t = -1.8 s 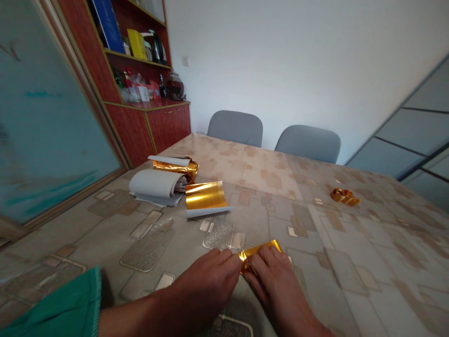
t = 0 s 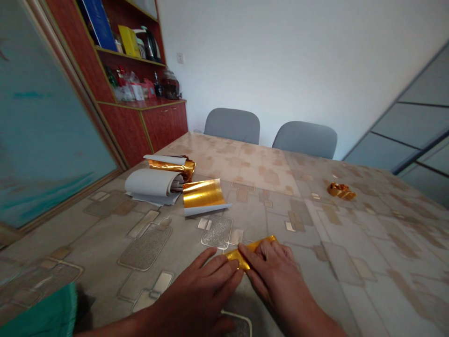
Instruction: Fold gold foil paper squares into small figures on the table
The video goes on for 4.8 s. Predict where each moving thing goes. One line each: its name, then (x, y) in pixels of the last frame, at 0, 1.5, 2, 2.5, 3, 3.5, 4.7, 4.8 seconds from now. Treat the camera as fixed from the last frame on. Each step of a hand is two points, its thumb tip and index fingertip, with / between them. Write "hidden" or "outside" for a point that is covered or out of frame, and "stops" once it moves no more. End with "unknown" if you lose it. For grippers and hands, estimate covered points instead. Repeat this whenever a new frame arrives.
gold foil paper square: (250, 255) (254, 267) (257, 272) (238, 261) (242, 268) (242, 269) (238, 265) (238, 266)
left hand: (239, 331)/(250, 276) (225, 289)/(244, 276) (246, 284)/(246, 268) (228, 247)/(239, 248) (233, 259)/(248, 257) (238, 277)/(237, 279) (218, 265)/(217, 270) (217, 265)/(217, 270)
right hand: (248, 268)/(239, 249) (270, 267)/(270, 264) (260, 258)/(269, 272) (258, 277)/(259, 237) (251, 262)/(252, 274) (255, 276)/(246, 278) (246, 266)/(245, 280) (246, 266)/(245, 279)

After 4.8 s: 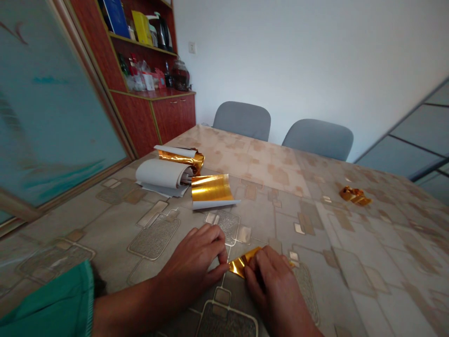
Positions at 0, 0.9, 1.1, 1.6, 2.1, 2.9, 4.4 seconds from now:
gold foil paper square: (245, 263) (248, 263) (249, 261) (250, 263) (257, 263) stops
left hand: (223, 260)/(223, 266) (236, 268)/(240, 269) (237, 272)/(245, 274) (239, 299)/(253, 298) (231, 298)/(253, 307) (247, 271)/(237, 272) (253, 245)/(233, 245)
right hand: (253, 265)/(251, 277) (253, 268)/(247, 278) (253, 268)/(249, 281) (254, 271)/(247, 279) (252, 299)/(246, 295) (268, 277)/(262, 288) (268, 259)/(269, 255)

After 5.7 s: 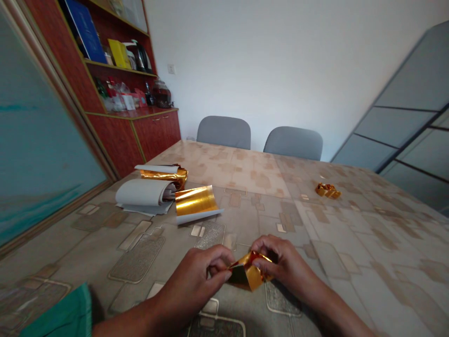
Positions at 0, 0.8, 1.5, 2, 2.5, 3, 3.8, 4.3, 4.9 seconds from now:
gold foil paper square: (247, 271) (243, 285) (248, 288) (247, 277) (248, 273) stops
left hand: (231, 273)/(235, 274) (228, 288)/(226, 304) (237, 299)/(237, 303) (235, 285)/(233, 299) (230, 291)/(247, 280) (233, 301)/(245, 284) (228, 296)/(244, 289) (227, 301)/(249, 281) (224, 311)/(248, 283)
right hand: (253, 259)/(255, 262) (249, 304)/(248, 308) (257, 300)/(253, 304) (258, 281)/(259, 291) (257, 272)/(256, 275) (254, 271)/(254, 276) (252, 270)/(252, 273) (253, 275)/(251, 276) (251, 275)/(252, 276)

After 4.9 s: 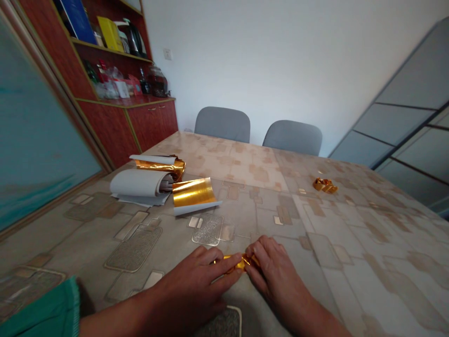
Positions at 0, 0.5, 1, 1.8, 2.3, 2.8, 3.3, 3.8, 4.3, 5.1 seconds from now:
gold foil paper square: (242, 262) (241, 262) (242, 262) (240, 262) (236, 264) (234, 270) (238, 253) (240, 256) (246, 270) (249, 250)
left hand: (221, 297)/(244, 272) (201, 301)/(238, 275) unknown
right hand: (248, 264)/(248, 265) (252, 259)/(249, 266) (248, 262)/(249, 265) (256, 257)/(252, 260) (246, 257)/(250, 267) (237, 270)/(243, 280) (272, 236)/(263, 257) (250, 259)/(246, 276) (249, 278)/(242, 259) (254, 251)/(256, 252)

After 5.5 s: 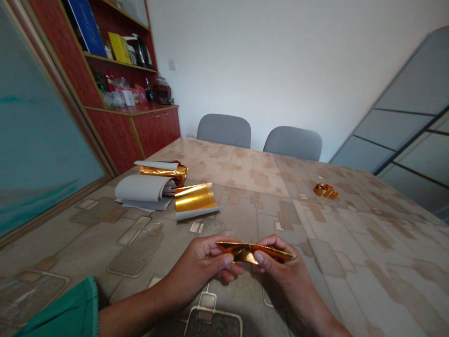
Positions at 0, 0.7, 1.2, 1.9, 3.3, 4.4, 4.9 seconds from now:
gold foil paper square: (251, 253) (251, 255) (246, 281) (238, 263) (239, 257) (237, 259) (235, 256)
left hand: (240, 258)/(243, 247) (243, 268)/(242, 251) (248, 271)/(243, 280) (240, 257)/(234, 257) (245, 269)/(239, 269) (246, 262)/(243, 276) (242, 255)/(242, 264)
right hand: (255, 253)/(259, 253) (256, 256)/(258, 251) (245, 278)/(252, 272) (241, 286)/(229, 277) (245, 263)/(252, 280) (244, 265)/(247, 279) (246, 263)/(246, 264)

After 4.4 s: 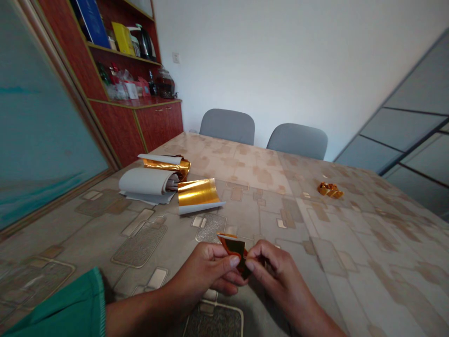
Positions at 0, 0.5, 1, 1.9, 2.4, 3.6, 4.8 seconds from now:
gold foil paper square: (239, 255) (237, 251) (235, 249) (234, 248) (236, 249) (235, 245) (238, 244)
left hand: (248, 258)/(245, 271) (245, 251)/(244, 260) (243, 251)/(244, 260) (243, 250)/(243, 259) (242, 251)/(244, 260) (239, 245)/(237, 262) (238, 247)/(232, 254)
right hand: (246, 260)/(249, 274) (248, 258)/(248, 259) (244, 260)/(250, 270) stops

